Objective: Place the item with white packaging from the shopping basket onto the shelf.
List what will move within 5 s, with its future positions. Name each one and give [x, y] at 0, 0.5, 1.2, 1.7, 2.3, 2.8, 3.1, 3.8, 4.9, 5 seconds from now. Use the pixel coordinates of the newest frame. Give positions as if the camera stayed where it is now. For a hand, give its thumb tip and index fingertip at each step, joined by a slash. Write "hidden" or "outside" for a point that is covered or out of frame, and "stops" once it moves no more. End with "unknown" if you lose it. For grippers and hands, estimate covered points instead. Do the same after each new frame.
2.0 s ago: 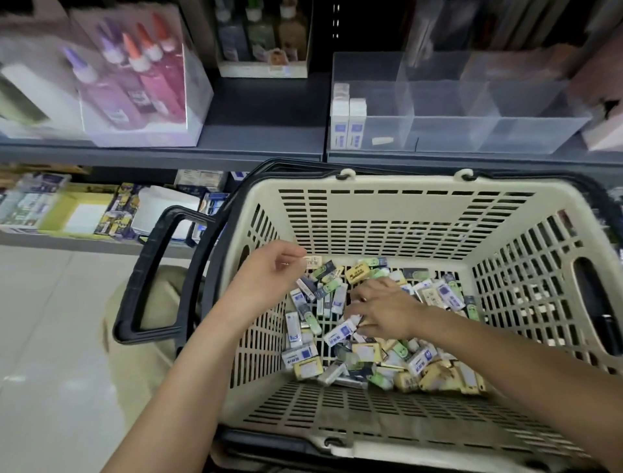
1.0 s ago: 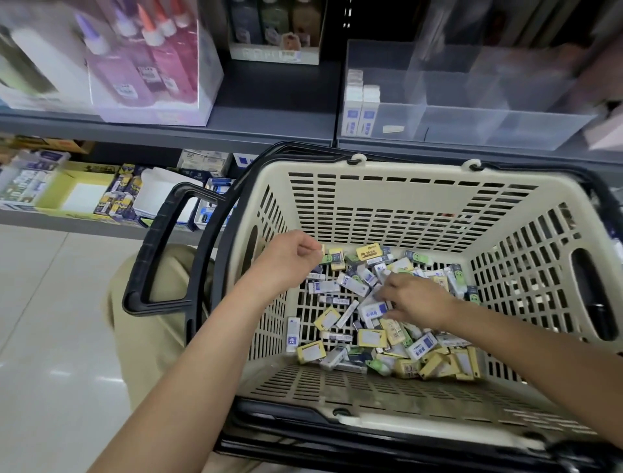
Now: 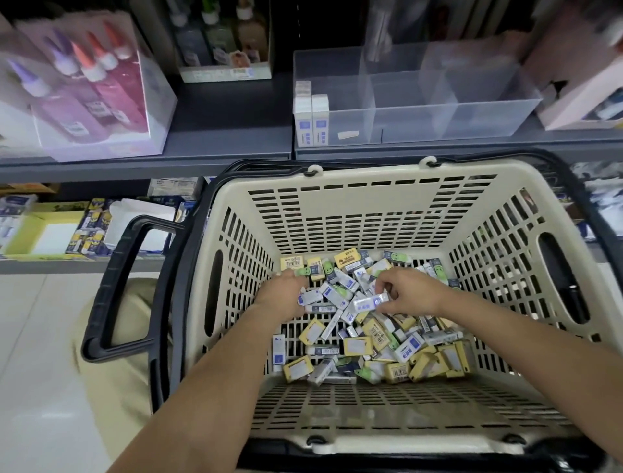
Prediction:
white eraser with blue label: hidden hidden hidden hidden hidden [327, 295] [327, 295] [327, 295] [322, 276] [328, 265]
white eraser with blue label: [278, 351] [278, 351] [278, 351] [278, 351] [278, 351] [278, 351] [273, 365] [332, 253] [299, 274] [302, 274]
white eraser with blue label: [368, 303] [366, 256] [351, 264] [365, 252] [349, 266] [287, 255] [293, 257] hidden hidden hidden
white eraser with blue label: [311, 296] [336, 263] [336, 257] [338, 259] [330, 258] [261, 250] [268, 251] [312, 250] [285, 266] [288, 266]
left hand: [302, 307]/[303, 284] [345, 281]/[350, 257] [346, 237]/[357, 256] [346, 240]/[354, 253] [362, 260]/[362, 257] [300, 252]/[291, 237] [305, 258]/[295, 241] [341, 236]/[340, 243] [310, 268]/[306, 263] [315, 268]/[314, 262]
right hand: [376, 307]/[379, 293] [374, 261]/[377, 259] [362, 259]/[360, 256] [369, 253]/[360, 241] [354, 257]/[358, 238] [284, 340]/[279, 322] [279, 346]/[272, 334] [346, 263]/[345, 255] [330, 281]/[332, 274] [334, 269]/[335, 262]

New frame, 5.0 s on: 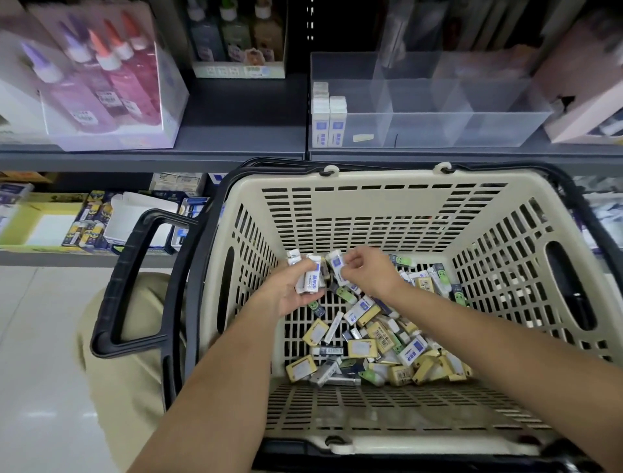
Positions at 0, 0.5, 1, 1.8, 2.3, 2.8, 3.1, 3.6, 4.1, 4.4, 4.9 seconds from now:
white eraser with blue label: [358, 310] [358, 310] [363, 284] [373, 219] [372, 99] [334, 92] [336, 103] stops
white eraser with blue label: [337, 266] [336, 271] [327, 277] [343, 186] [303, 123] [294, 106] [300, 105] [319, 101] [341, 86] [337, 99] [336, 97]
white eraser with blue label: [312, 274] [324, 278] [317, 283] [330, 196] hidden hidden hidden hidden hidden [298, 102] [321, 75]
white eraser with blue label: [296, 266] [314, 250] [307, 256] [319, 160] [281, 99] [271, 92] [275, 91] [285, 83] [271, 84] [281, 83] [265, 91]
left hand: [322, 269]/[321, 263] [348, 261]/[340, 259] [338, 269]/[329, 263] [345, 184]/[338, 161] [303, 127]/[300, 104] [297, 113]/[290, 92] [303, 107]/[293, 92] [310, 99]/[303, 90] [293, 98]/[282, 86] [295, 98]/[287, 85] [287, 86]/[283, 80]
right hand: [341, 271]/[342, 264] [348, 273]/[344, 268] [363, 308]/[354, 300] [384, 213]/[379, 201] [389, 97]/[386, 79] [329, 80]/[348, 83] [331, 89]/[344, 103] [329, 63]/[319, 68] [352, 73]/[340, 77] [339, 73]/[335, 76] [336, 55]/[331, 52]

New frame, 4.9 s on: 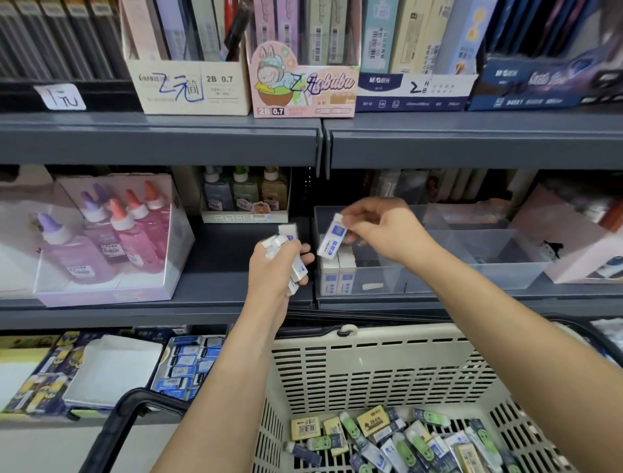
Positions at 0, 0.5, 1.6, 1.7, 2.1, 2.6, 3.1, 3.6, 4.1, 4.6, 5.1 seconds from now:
white eraser with blue label: [332, 237] [366, 262] [346, 229] [344, 234] [341, 240] stops
white eraser with blue label: [290, 239] [302, 245] [305, 247] [305, 247] [305, 247] [325, 250] [365, 265] [362, 276] stops
white eraser with blue label: hidden hidden hidden hidden hidden hidden [309, 259] [341, 264] [360, 253] [375, 229] [360, 254]
white eraser with blue label: hidden hidden hidden hidden hidden hidden hidden [328, 262] [330, 269] [300, 252] [309, 245]
white eraser with blue label: [274, 248] [280, 249] [282, 250] [282, 250] [283, 250] [299, 252] [298, 261] [326, 294] [320, 297] [303, 286] [301, 295]
left hand: [297, 243]/[293, 238] [302, 247]/[297, 243] [305, 248]/[300, 244] [305, 248]/[300, 244] [306, 249]/[301, 245] [328, 250]/[322, 245] [321, 257]/[313, 253] [347, 257]/[350, 254] [347, 256]/[357, 259] [310, 251]/[308, 246] [316, 242]/[314, 235]
right hand: [344, 218]/[340, 218] [367, 249]/[364, 249] [360, 208]/[348, 209] [354, 221]/[343, 224] [355, 237]/[345, 233] [328, 233]/[318, 229] [371, 246]/[362, 247] [365, 239]/[350, 233] [372, 241]/[373, 237] [384, 215]/[380, 211] [360, 247]/[351, 248]

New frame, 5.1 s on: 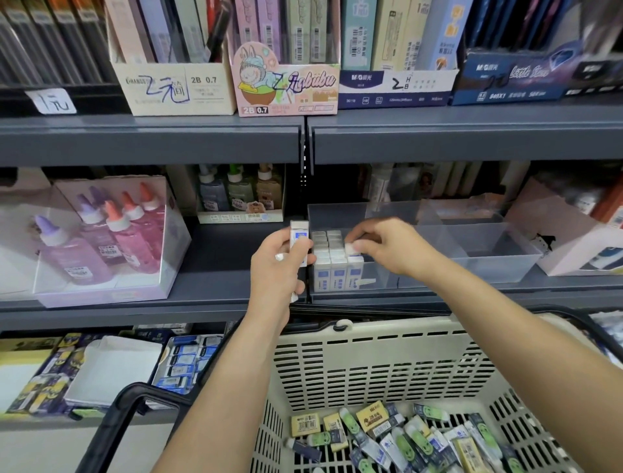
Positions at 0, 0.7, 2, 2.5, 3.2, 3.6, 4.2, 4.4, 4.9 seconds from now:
white eraser with blue label: [300, 241] [331, 237] [351, 243] hidden hidden hidden [353, 244] stops
white eraser with blue label: [293, 291] [301, 296] [292, 236] [330, 242] [352, 240] [352, 242] hidden hidden hidden
left hand: [307, 238]/[305, 231] [320, 230]/[331, 237] [297, 237]/[303, 219] [342, 256]/[340, 223] [331, 265]/[317, 239] [330, 264]/[317, 238] [395, 362]/[397, 351] [406, 418]/[398, 405] [382, 465]/[381, 449]
right hand: [352, 243]/[343, 244] [342, 220]/[333, 219] [350, 232]/[343, 234] [335, 227]/[335, 232] [356, 232]/[348, 234] [357, 236]/[348, 233] [430, 377]/[414, 361] [429, 452]/[417, 425] outside/[402, 466]

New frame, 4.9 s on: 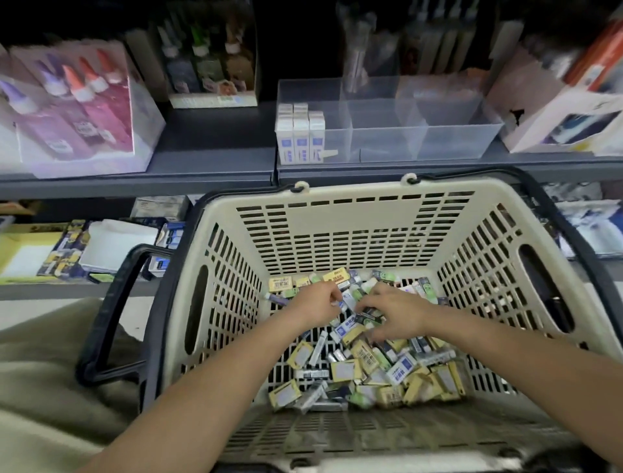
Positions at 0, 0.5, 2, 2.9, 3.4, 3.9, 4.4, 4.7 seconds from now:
bunch of white erasers: hidden hidden [319, 276] [318, 284] [326, 272] [315, 278] [328, 289] [324, 278]
white eraser with blue label: [344, 329] [344, 329] [343, 333] [346, 324] [336, 270] [322, 282] hidden hidden
white eraser with blue label: hidden hidden hidden hidden [355, 305] [351, 297] [346, 289] [332, 278]
left hand: [338, 307]/[340, 299] [335, 305]/[339, 292] [338, 277]/[331, 270] [335, 286]/[331, 280] [347, 269]/[338, 263] [333, 273]/[327, 269] [355, 266]/[351, 282] [348, 269]/[337, 269]
right hand: [365, 336]/[354, 308] [356, 302]/[350, 291] [346, 317]/[343, 318] [347, 308]/[351, 317] [344, 270]/[340, 275] [352, 305]/[353, 297] [347, 282]/[345, 269] [363, 298]/[361, 292]

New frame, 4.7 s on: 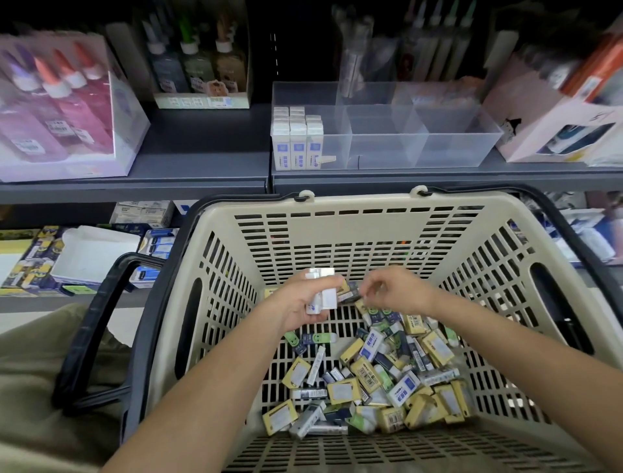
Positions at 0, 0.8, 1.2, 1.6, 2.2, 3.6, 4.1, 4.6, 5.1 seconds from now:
bunch of white erasers: [320, 290] [323, 240] [305, 211] [303, 219] [302, 210] [281, 140] [284, 140] [268, 139] [266, 139]
white eraser with blue label: [329, 290] hidden hidden hidden hidden [292, 133] [305, 143] [326, 76] [313, 100]
white eraser with blue label: [371, 345] [351, 234] [342, 204] [342, 198] [333, 166] hidden hidden hidden hidden
left hand: [346, 281]/[334, 280] [354, 240]/[344, 226] [338, 206]/[320, 193] [336, 218]/[316, 198] [333, 192]/[327, 189] [298, 122]/[298, 118] [310, 133]/[300, 124] [282, 133]/[279, 120] [279, 133]/[277, 120]
right hand: [362, 311]/[359, 304] [348, 232]/[349, 225] [341, 235]/[340, 227] [355, 200]/[349, 196] [360, 166]/[349, 159] [289, 104]/[276, 101] [301, 111]/[300, 117] [339, 64]/[331, 61] [323, 88]/[313, 85]

